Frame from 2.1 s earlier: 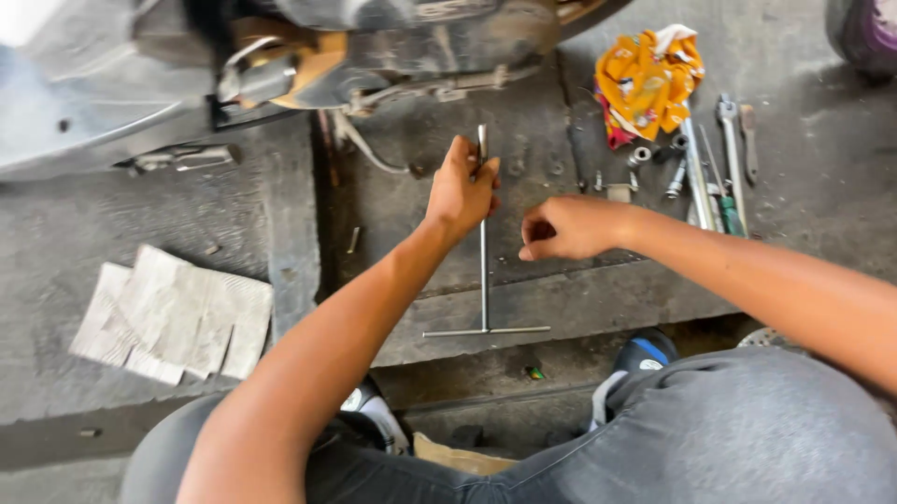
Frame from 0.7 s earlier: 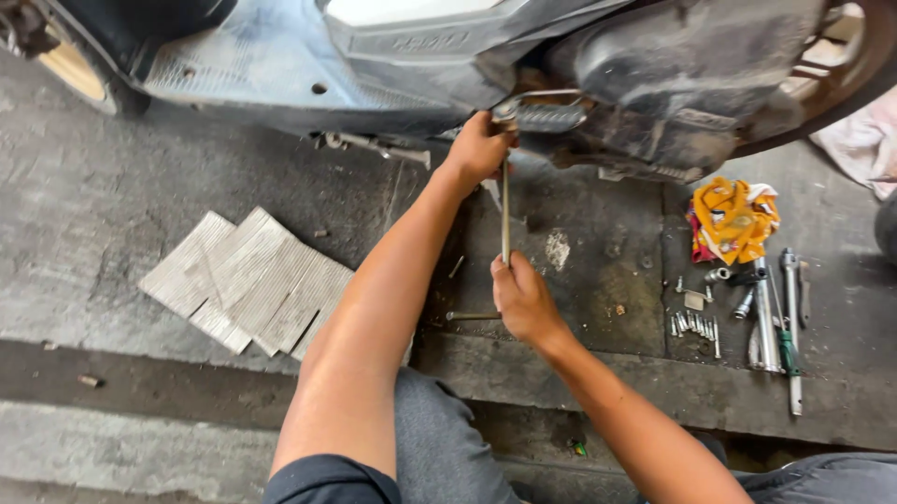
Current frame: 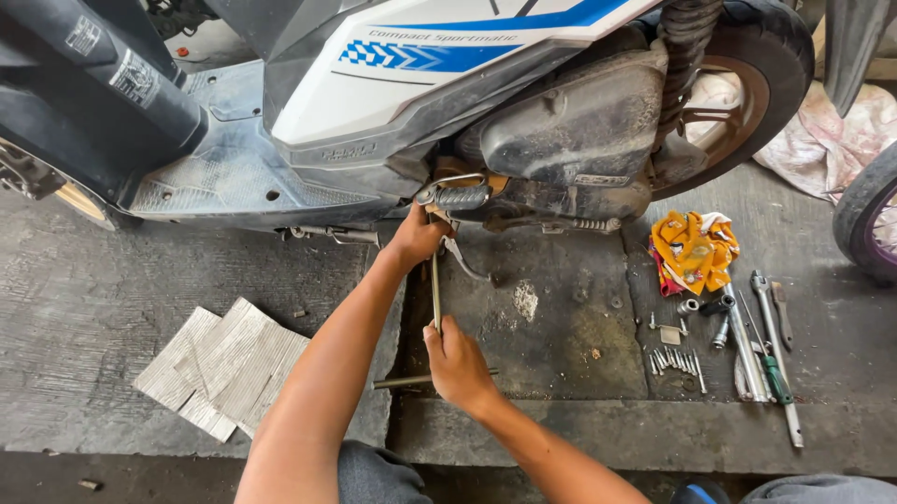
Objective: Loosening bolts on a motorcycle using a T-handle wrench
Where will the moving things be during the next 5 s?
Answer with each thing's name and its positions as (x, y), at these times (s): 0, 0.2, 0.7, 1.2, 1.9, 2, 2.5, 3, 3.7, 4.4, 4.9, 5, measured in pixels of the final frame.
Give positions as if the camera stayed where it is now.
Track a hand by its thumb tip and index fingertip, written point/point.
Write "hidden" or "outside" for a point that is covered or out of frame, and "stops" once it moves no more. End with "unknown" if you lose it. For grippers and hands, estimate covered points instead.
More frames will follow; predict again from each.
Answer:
steel T-handle wrench: (436, 301) (437, 304) (425, 289) (416, 281) (418, 276) stops
left hand: (450, 226)/(444, 204) (450, 227)/(448, 209) (458, 347)/(412, 339) (391, 349)/(390, 330) (397, 324)/(395, 326) (397, 324)/(395, 325) (399, 324)/(397, 321) (395, 327)/(397, 323) (397, 333)/(397, 319) (418, 344)/(409, 327) (417, 345)/(394, 306) (415, 334)/(401, 298)
right hand: (431, 330)/(433, 338) (430, 330)/(426, 342) (415, 340)/(415, 333) (433, 384)/(433, 363) (422, 329)/(423, 356) (425, 328)/(428, 354) (419, 333)/(438, 357) (415, 337)/(438, 356) (414, 336)/(436, 356) (421, 332)/(448, 354) (416, 279)/(408, 280) (415, 275)/(409, 277)

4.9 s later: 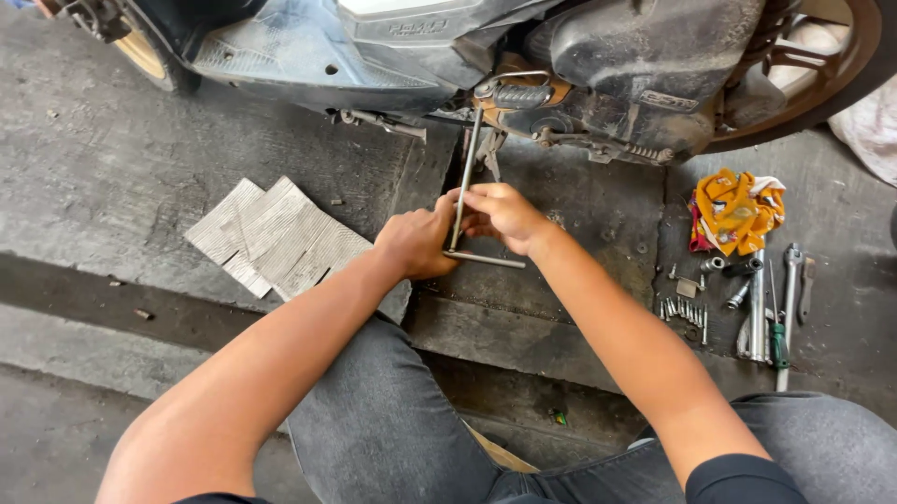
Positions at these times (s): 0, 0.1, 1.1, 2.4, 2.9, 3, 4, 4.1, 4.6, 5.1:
left hand: (455, 258)/(439, 219) (455, 249)/(447, 212) (451, 240)/(441, 241) (404, 250)/(403, 246) (491, 177)/(466, 166) (482, 174)/(465, 166) (484, 191)/(466, 170) (482, 193)/(465, 172) (479, 186)/(465, 170) (468, 170)/(465, 165)

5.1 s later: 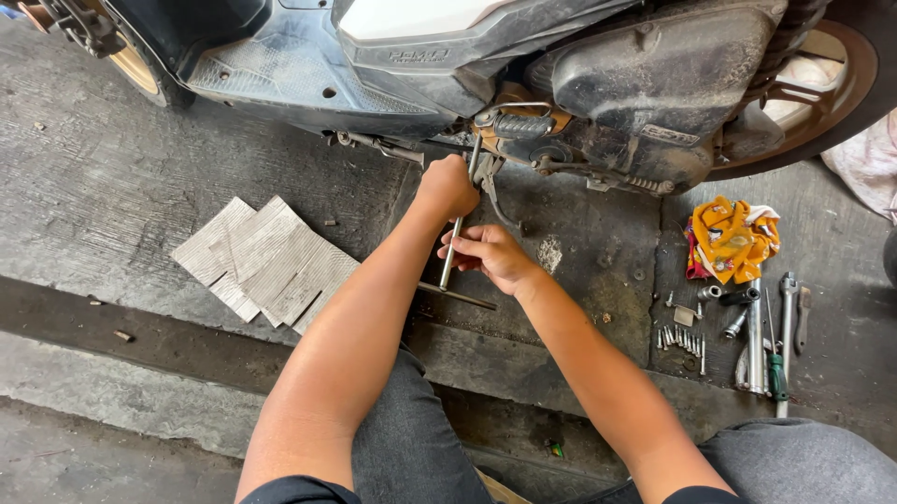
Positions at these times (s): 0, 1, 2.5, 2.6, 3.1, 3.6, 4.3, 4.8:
left hand: (460, 192)/(458, 187) (462, 205)/(459, 194) (469, 209)/(460, 205) (470, 213)/(461, 208) (471, 210)/(461, 196) (471, 215)/(457, 206) (472, 217)/(466, 208) (475, 214)/(464, 204)
right hand: (450, 239)/(444, 239) (450, 242)/(450, 242) (457, 235)/(449, 236) (460, 234)/(447, 233) (455, 231)/(457, 235) (460, 239)/(444, 233) (468, 234)/(449, 235) (457, 239)/(455, 242)

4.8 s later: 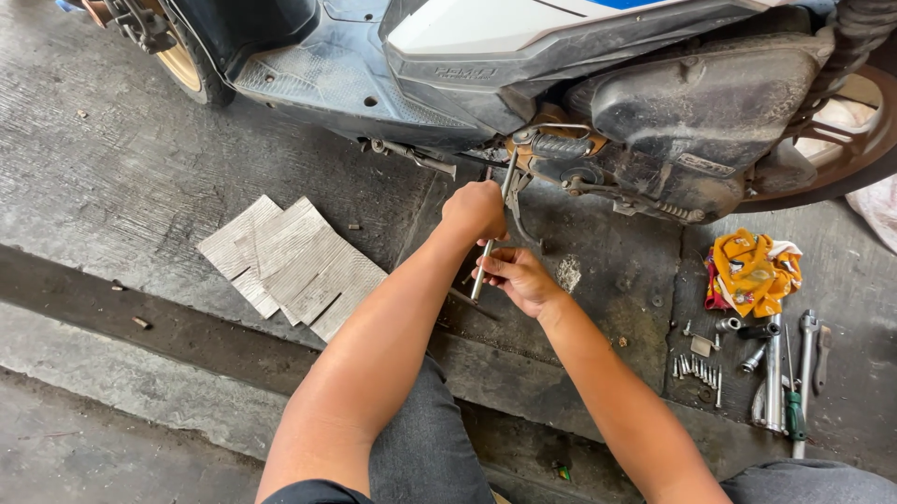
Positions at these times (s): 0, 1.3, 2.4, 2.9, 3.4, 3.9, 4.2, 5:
left hand: (498, 233)/(488, 223) (500, 217)/(495, 210) (495, 234)/(485, 219) (489, 221)/(486, 212) (488, 217)/(484, 211) (493, 222)/(485, 217) (503, 233)/(489, 223) (498, 233)/(491, 224)

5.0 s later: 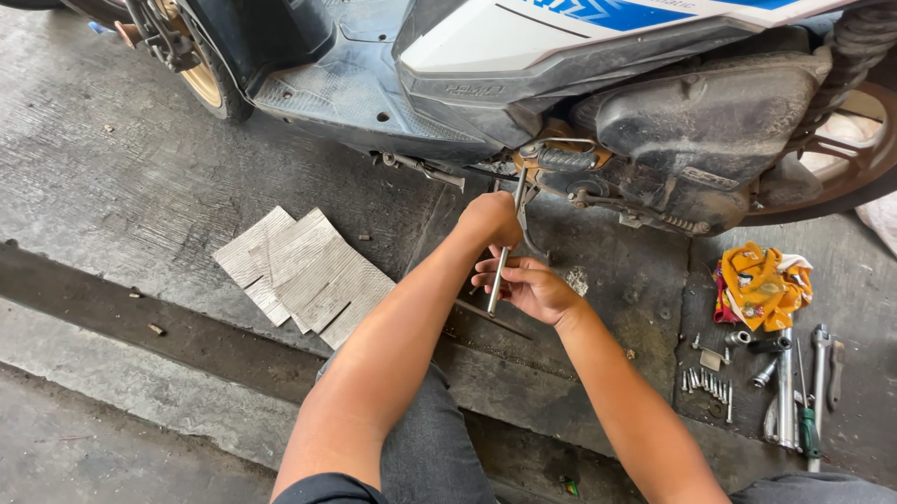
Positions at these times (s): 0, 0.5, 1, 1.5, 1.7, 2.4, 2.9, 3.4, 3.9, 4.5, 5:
steel T-handle wrench: (505, 252) (501, 256) (496, 259) (500, 260) (502, 265) (505, 262) (511, 270) (529, 271) (525, 270) (529, 280) (539, 287)
left hand: (509, 242)/(502, 234) (508, 253)/(496, 242) (503, 242)/(500, 241) (510, 244)/(501, 232) (511, 239)/(503, 235) (518, 244)/(508, 232) (520, 238)/(522, 235) (544, 208)/(534, 165) (548, 204)/(546, 168) (552, 201)/(543, 179) (552, 203)/(547, 183)
right hand: (499, 264)/(480, 263) (491, 271)/(488, 274) (495, 275)/(480, 272) (493, 274)/(492, 276) (496, 272)/(486, 274) (501, 270)/(492, 270) (508, 276)/(486, 275) (519, 285)/(520, 290) (521, 290)/(515, 287) (531, 294)/(518, 287) (542, 284)/(528, 278)

